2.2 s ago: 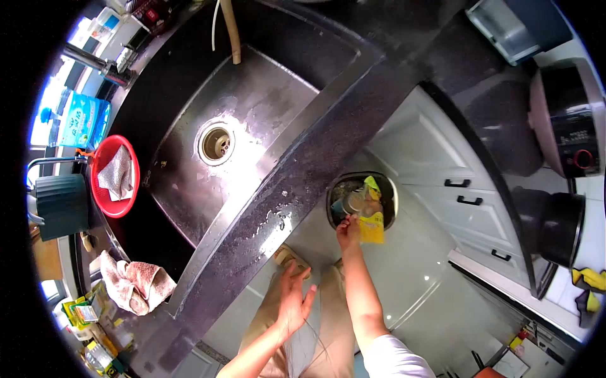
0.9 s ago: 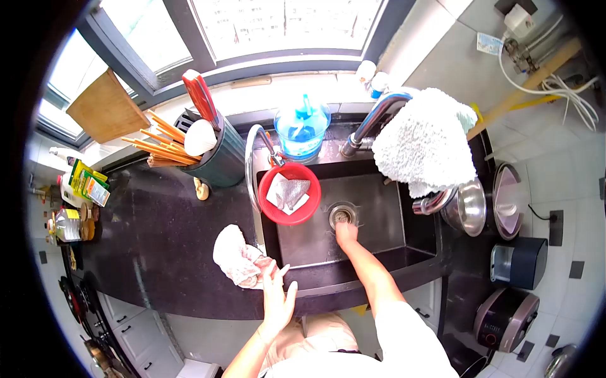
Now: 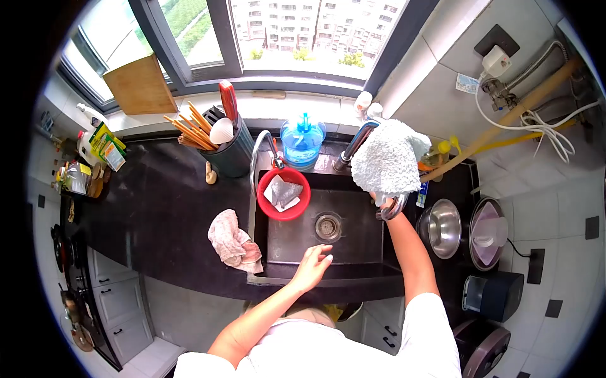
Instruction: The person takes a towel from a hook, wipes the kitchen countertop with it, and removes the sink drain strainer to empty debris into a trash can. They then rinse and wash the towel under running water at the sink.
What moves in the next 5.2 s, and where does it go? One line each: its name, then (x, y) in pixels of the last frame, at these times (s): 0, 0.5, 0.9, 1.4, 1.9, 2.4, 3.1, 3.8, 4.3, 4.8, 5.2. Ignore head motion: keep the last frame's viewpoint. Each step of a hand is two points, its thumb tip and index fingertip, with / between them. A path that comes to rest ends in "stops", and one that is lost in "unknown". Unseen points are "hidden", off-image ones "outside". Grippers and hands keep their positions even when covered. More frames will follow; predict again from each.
pink towel: (233, 243) (233, 243) (233, 243) (233, 237) (356, 224) (357, 228) (353, 229) (347, 235) (344, 232) (346, 243) (346, 231)
left hand: (330, 259)/(329, 247) (335, 240)/(335, 235) (338, 243)/(331, 232) (240, 240)/(220, 223) (356, 233)/(355, 212) (355, 219)/(357, 217) (347, 221)/(348, 224) (336, 213)/(343, 219) (350, 209)/(358, 213) (358, 215)/(363, 223) (343, 211)/(344, 212)
right hand: (376, 169)/(378, 169) (370, 217)/(367, 212) (361, 218)/(355, 208) (355, 220)/(346, 216) (373, 226)/(355, 221) (374, 230)/(372, 224) (372, 222)/(364, 221) (373, 220)/(370, 217) (347, 222)/(355, 222) (372, 225)/(368, 216) (373, 218)/(372, 219)

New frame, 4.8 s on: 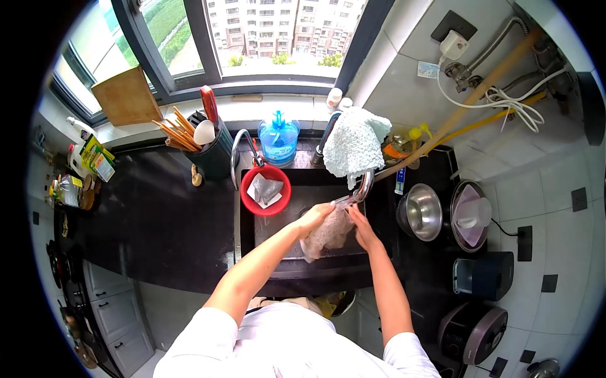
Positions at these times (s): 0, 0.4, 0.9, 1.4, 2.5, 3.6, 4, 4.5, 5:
pink towel: (328, 232) (327, 221) (327, 222) (290, 209) (272, 163) (306, 244) (307, 238) (307, 247) (298, 250)
left hand: (334, 202)/(341, 210) (321, 200)/(323, 202) (326, 210)/(332, 209) (282, 199)/(288, 194) (268, 161)/(269, 157) (286, 220)/(289, 218) (298, 221)/(305, 226) (306, 227)/(312, 230) (303, 225)/(308, 231)
right hand: (350, 212)/(346, 204) (350, 204)/(349, 206) (342, 208)/(347, 202) (296, 181)/(292, 174) (275, 95)/(278, 93) (326, 248)/(329, 239) (293, 238)/(304, 233) (312, 221)/(315, 223) (308, 227)/(313, 226)

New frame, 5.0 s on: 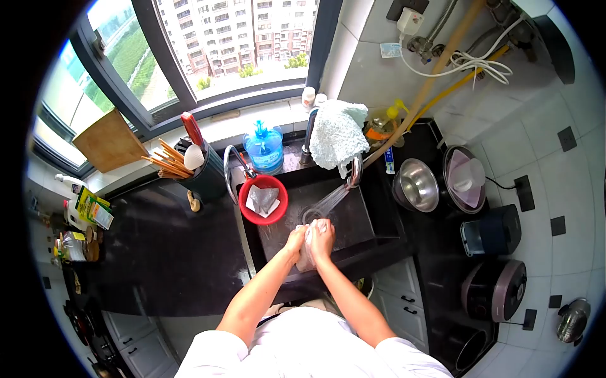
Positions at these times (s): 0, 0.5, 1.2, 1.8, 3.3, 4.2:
right hand: (311, 224)/(316, 222) (329, 217)/(321, 221) (309, 212)/(313, 216) (326, 218)/(316, 224) (327, 204)/(323, 215) (315, 226)/(319, 223)

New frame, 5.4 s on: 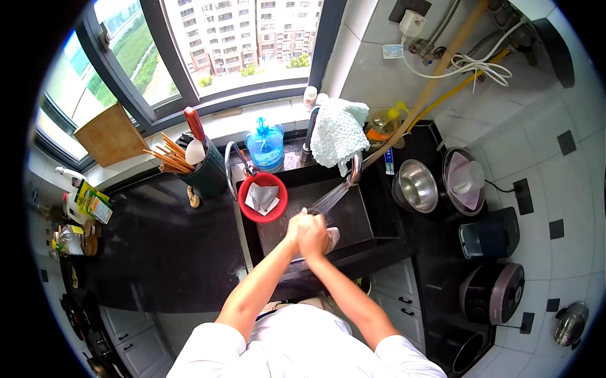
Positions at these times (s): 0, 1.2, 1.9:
pink towel: (322, 239) (312, 229) (332, 209)
left hand: (304, 210)/(307, 221) (298, 207)/(316, 212) (317, 188)/(328, 192)
right hand: (300, 222)/(307, 225) (323, 227)/(320, 221) (331, 216)/(339, 200)

